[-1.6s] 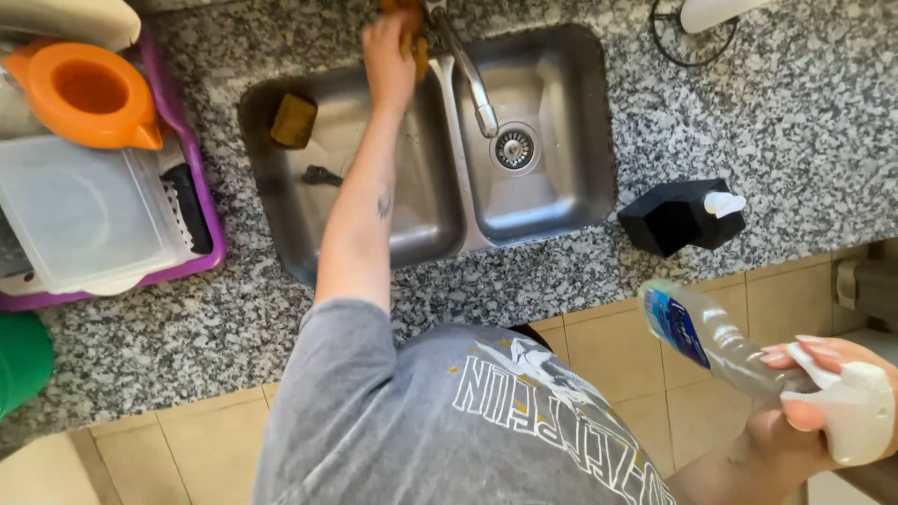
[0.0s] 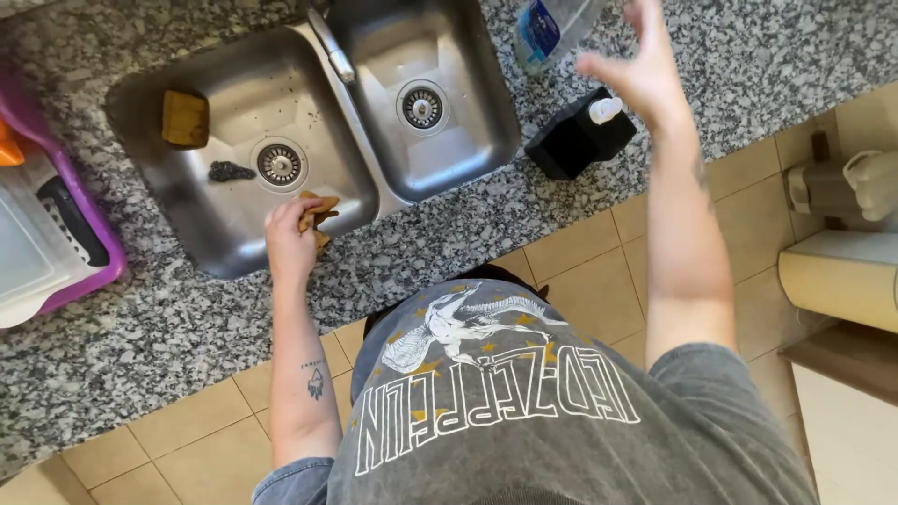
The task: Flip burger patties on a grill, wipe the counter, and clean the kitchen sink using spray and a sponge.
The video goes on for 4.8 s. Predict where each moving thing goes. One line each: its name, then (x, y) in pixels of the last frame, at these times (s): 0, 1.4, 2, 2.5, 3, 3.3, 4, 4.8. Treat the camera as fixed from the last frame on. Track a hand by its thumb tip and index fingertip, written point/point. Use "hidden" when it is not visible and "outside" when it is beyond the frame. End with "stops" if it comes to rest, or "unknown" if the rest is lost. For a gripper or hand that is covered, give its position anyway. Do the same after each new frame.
orange-brown cleaning cloth: (319, 220) (265, 234) (282, 248) (267, 223) stops
round metal sink strainer: (279, 164) (279, 164) (279, 164) (287, 162) (280, 143) (283, 134) (300, 125) (284, 123)
chrome swivel faucet spout: (330, 42) (330, 42) (330, 42) (330, 42) (275, 59) stops
left hand: (310, 218)/(320, 203) (254, 214)/(253, 199) (295, 211)/(285, 222) (290, 168)/(289, 167) (263, 117)/(284, 128) (272, 145)/(284, 137) (271, 111)/(291, 113) (254, 128)/(250, 120)

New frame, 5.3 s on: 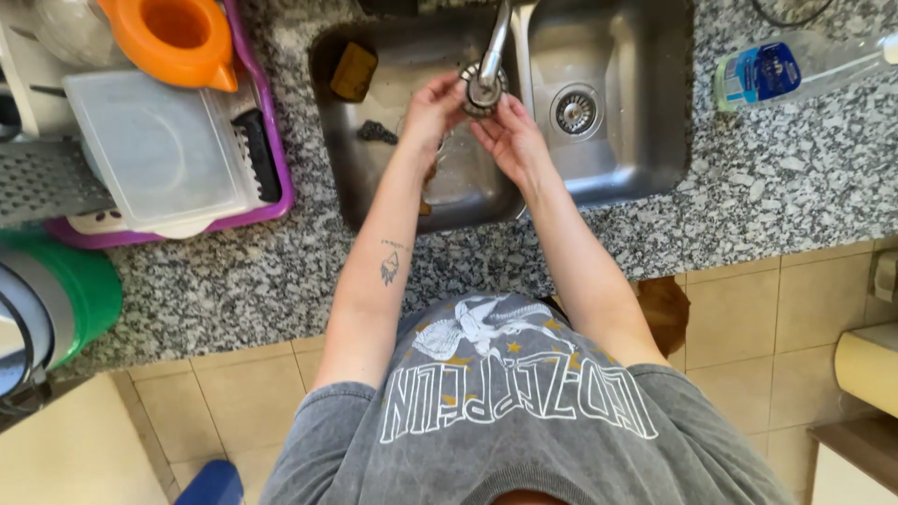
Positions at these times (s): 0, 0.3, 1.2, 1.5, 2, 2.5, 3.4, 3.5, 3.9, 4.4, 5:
steel wool scourer: (376, 133) (376, 133) (376, 133) (376, 133) (376, 133) (376, 133) (376, 133) (376, 133) (385, 145) (515, 101) (494, 101)
round metal sink strainer: (481, 88) (447, 90) (410, 208) (398, 208) (374, 214) (346, 216) (368, 219) (387, 213) (402, 212) (469, 91) (449, 103)
left hand: (463, 88)/(460, 76) (422, 135)/(424, 122) (405, 190)/(415, 193) (396, 199)/(397, 203) (373, 200)/(382, 202) (342, 200)/(356, 202) (365, 200)/(375, 201) (384, 195)/(392, 195) (389, 204)/(398, 191) (479, 121)/(456, 69) (435, 101)/(434, 84)
right hand: (499, 101)/(500, 99) (457, 102)/(463, 91) (443, 87)/(449, 50) (407, 134)/(398, 106) (398, 106)/(395, 69) (403, 177)/(406, 178) (426, 123)/(425, 123) (438, 86)/(438, 101) (390, 151)/(375, 132) (489, 94)/(499, 86) (472, 98)/(487, 90)

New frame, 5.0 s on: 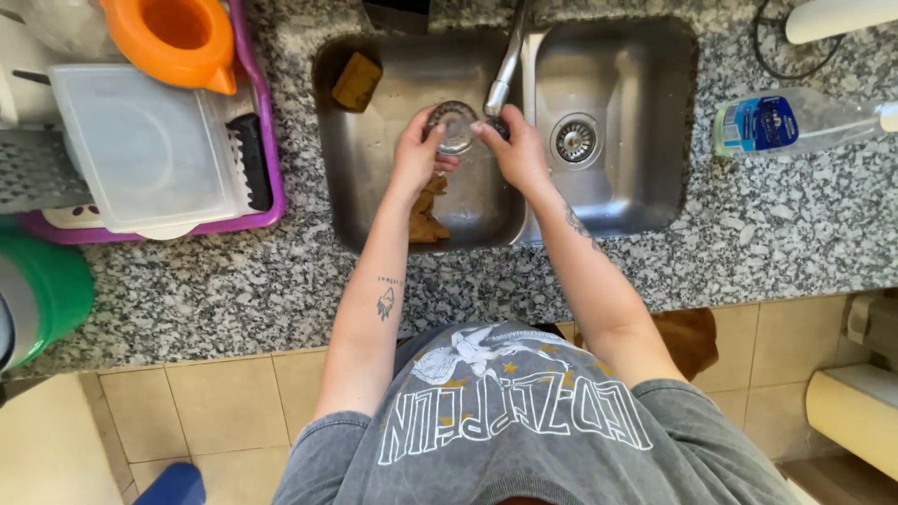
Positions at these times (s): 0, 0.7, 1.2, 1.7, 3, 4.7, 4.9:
yellow-brown sponge: (356, 81) (356, 81) (356, 81) (356, 81) (407, 115) hidden hidden
steel wool scourer: (498, 128) (474, 112) (472, 124) (477, 161) hidden hidden hidden
round metal sink strainer: (453, 128) (468, 126) (461, 127) (448, 129) (466, 136) (463, 132) (439, 144)
left hand: (439, 123)/(439, 105) (475, 134)/(471, 104) (468, 129)/(468, 108) (436, 140)/(442, 124) (406, 126)/(402, 98) unknown
right hand: (477, 125)/(492, 117) (463, 108)/(466, 100) (475, 111)/(474, 116) (481, 168)/(477, 146) (481, 130)/(484, 131) (482, 127)/(484, 122) (451, 131)/(454, 126)

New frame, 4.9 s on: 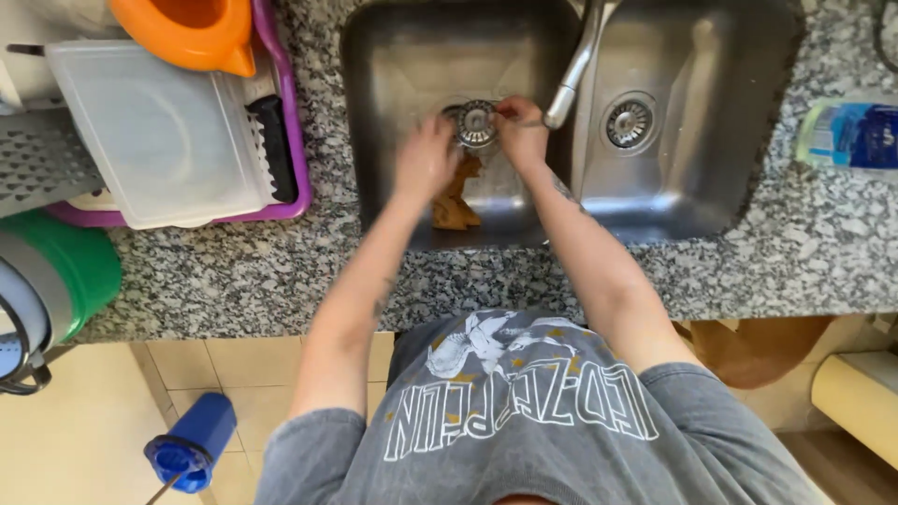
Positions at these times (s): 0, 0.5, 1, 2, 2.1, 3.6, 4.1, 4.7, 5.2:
orange-brown cleaning cloth: (455, 201) (419, 173) (503, 116) (415, 221) (450, 207) (506, 220) (408, 119) (419, 19) (483, 25)
round metal sink strainer: (476, 123) (493, 60) (503, 75) stops
left hand: (455, 147)/(450, 123) (430, 205)/(427, 186) (494, 136)/(485, 110) (375, 214)/(376, 208) (376, 213)/(377, 208) (373, 218)/(375, 216) (371, 218)/(372, 216) (363, 214)/(367, 212) (359, 215)/(362, 213)
right hand: (491, 112)/(495, 106) (508, 73)/(518, 61) (520, 79)/(506, 77) (428, 227)/(421, 211) (462, 218)/(452, 203) (494, 225)/(511, 226) (423, 118)/(419, 124) (397, 48)/(411, 34) (463, 14)/(507, 19)

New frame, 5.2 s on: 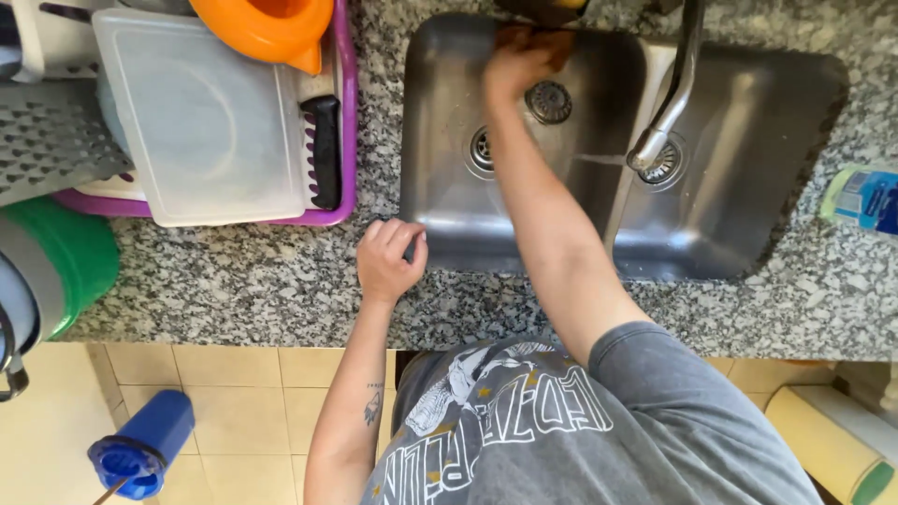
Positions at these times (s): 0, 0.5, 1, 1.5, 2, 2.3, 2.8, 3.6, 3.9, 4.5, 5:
orange-brown cleaning cloth: (540, 45) (421, 114) (429, 71) (576, 150) (738, 189) (684, 170) (719, 163) (747, 209) (696, 212) (742, 217) (727, 210)
round metal sink strainer: (658, 161) (658, 161) (658, 161) (658, 161) (673, 159) (681, 157) (718, 157) (734, 177) (715, 175) (724, 186) (750, 174)
chrome swivel faucet spout: (678, 91) (678, 91) (678, 91) (678, 91) (734, 106) (745, 104) stops
left hand: (418, 228)/(422, 226) (421, 229)/(423, 229) (429, 234)/(431, 234) (614, 203)/(602, 142) (713, 161)/(721, 150) (719, 152)/(709, 128) (697, 138)/(670, 134) (694, 177)/(700, 149) (703, 173)/(715, 143) (708, 159)/(702, 152) (713, 175)/(726, 166)
right hand: (522, 32)/(564, 42) (431, 105)/(438, 82) (422, 108)/(431, 60) (578, 139)/(578, 135) (757, 149)/(747, 176) (679, 161)/(683, 156) (714, 159)/(713, 159) (762, 175)/(748, 179) (709, 180)/(702, 186) (736, 181)/(732, 190) (729, 178)/(727, 186)

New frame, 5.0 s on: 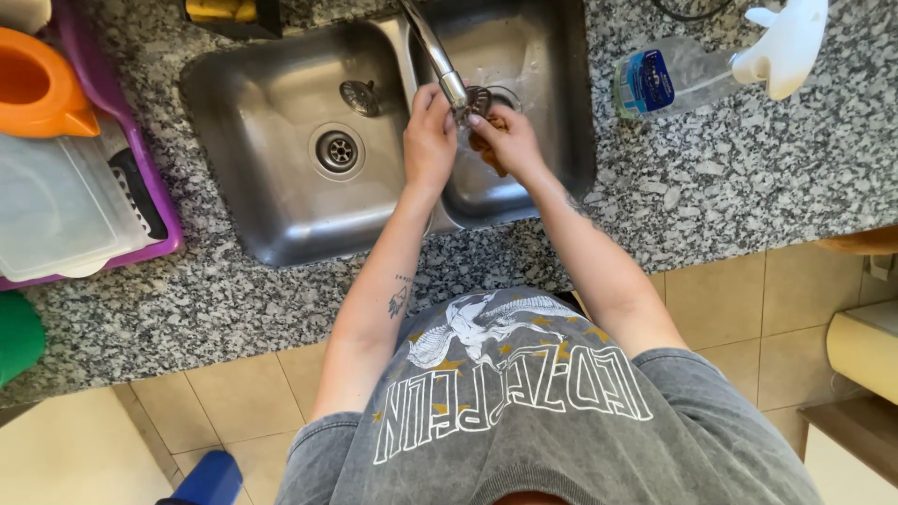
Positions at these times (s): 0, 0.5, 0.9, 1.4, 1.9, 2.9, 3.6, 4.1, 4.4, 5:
clear spray bottle with blue label: (704, 74) (704, 74) (704, 74) (704, 74) (704, 74) (704, 74) (704, 74) (661, 79) (586, 147) (638, 229)
orange-brown cleaning cloth: (488, 146) (488, 157) (499, 162) (511, 131) (502, 139) (441, 139) (479, 133) (431, 180) (369, 210) (374, 221)
round metal sink strainer: (471, 108) (464, 123) (463, 120) (479, 127) (469, 145) hidden (451, 113) (406, 159) (343, 192) (351, 203)
left hand: (446, 120)/(450, 109) (443, 119)/(445, 100) (439, 118)/(439, 100) (463, 125)/(462, 122) (461, 123)/(456, 121) (442, 101)/(469, 97) (475, 102)/(461, 96) (424, 149)/(415, 142) (357, 183)/(348, 179) (365, 195)/(353, 189)
right hand: (471, 118)/(478, 126) (473, 132)/(477, 138) (490, 122)/(490, 143) (495, 120)/(505, 125) (482, 137)/(490, 143) (413, 99)/(427, 115) (556, 150)/(567, 139) (616, 99)/(645, 81) (519, 192)/(555, 163) (545, 240)/(591, 234)

